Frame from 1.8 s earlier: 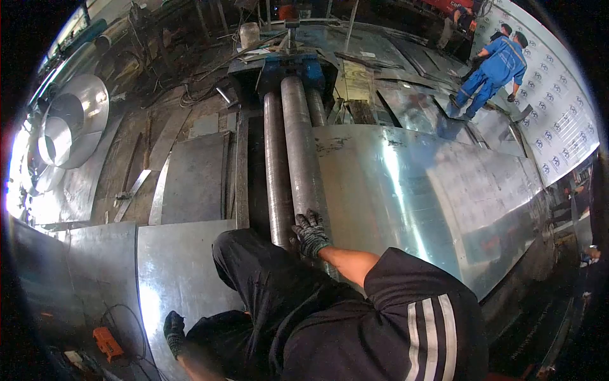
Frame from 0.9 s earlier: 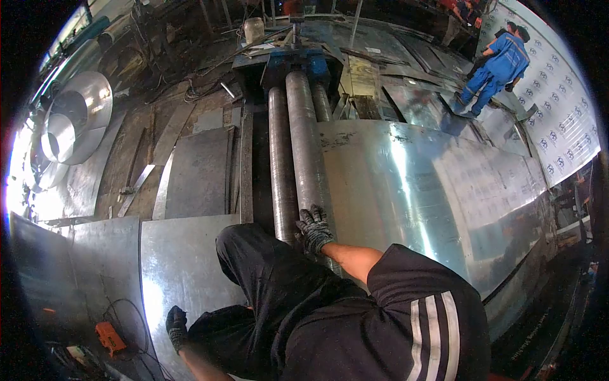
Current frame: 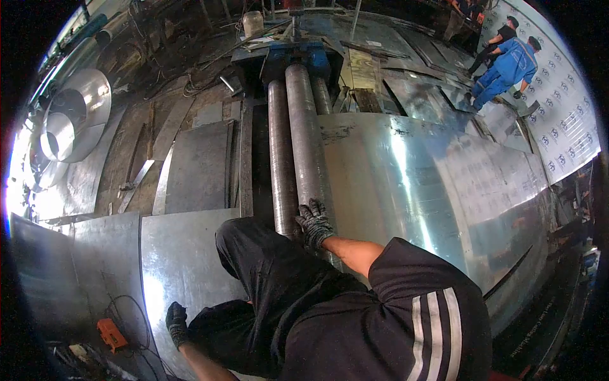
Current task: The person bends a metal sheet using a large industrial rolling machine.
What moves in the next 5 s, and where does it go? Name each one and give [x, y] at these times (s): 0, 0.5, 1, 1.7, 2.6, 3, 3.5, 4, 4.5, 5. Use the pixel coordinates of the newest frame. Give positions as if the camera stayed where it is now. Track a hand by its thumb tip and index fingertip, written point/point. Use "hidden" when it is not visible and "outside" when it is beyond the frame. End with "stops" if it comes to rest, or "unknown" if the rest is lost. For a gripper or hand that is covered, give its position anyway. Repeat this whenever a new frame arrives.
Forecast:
left hand: [173, 302]/[177, 302] [173, 303]/[177, 303] [175, 303]/[177, 301] [176, 305]/[176, 302] [175, 304]/[177, 302] [176, 304]/[177, 302] [177, 306]/[178, 304] [183, 307]/[186, 306] stops

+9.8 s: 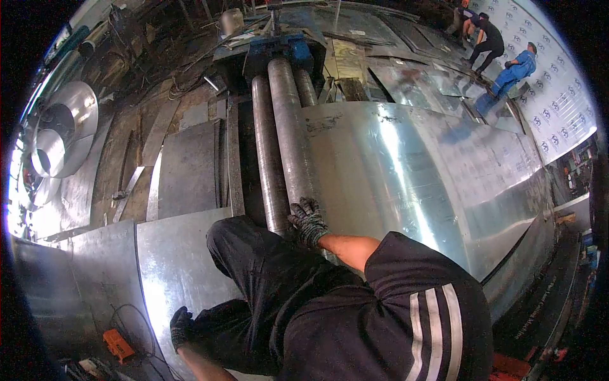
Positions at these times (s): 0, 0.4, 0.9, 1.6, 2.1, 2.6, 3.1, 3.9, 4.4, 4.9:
left hand: [183, 311]/[183, 306] [183, 313]/[183, 307] [187, 314]/[185, 307] [182, 311]/[184, 308] [185, 317]/[186, 315] [132, 282]/[125, 275] [165, 347]/[158, 346] [134, 284]/[133, 279] [182, 308]/[179, 307] [182, 308]/[182, 306]

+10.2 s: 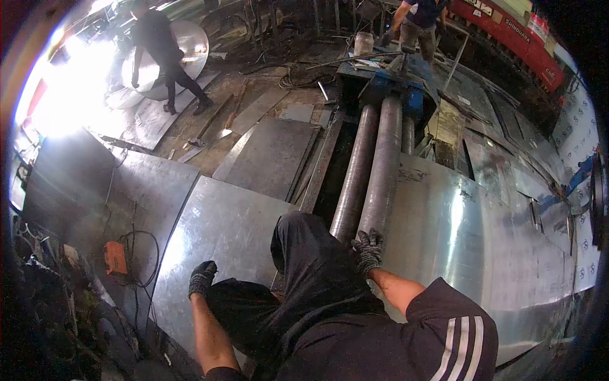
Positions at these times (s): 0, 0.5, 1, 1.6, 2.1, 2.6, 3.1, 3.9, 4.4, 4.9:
right hand: [352, 251]/[354, 242] [351, 252]/[353, 243] [352, 252]/[354, 242] [352, 250]/[355, 239] [350, 252]/[353, 242] [352, 250]/[353, 240] [351, 251]/[353, 241] [352, 252]/[354, 244] [352, 249]/[353, 239] [356, 246]/[358, 229]

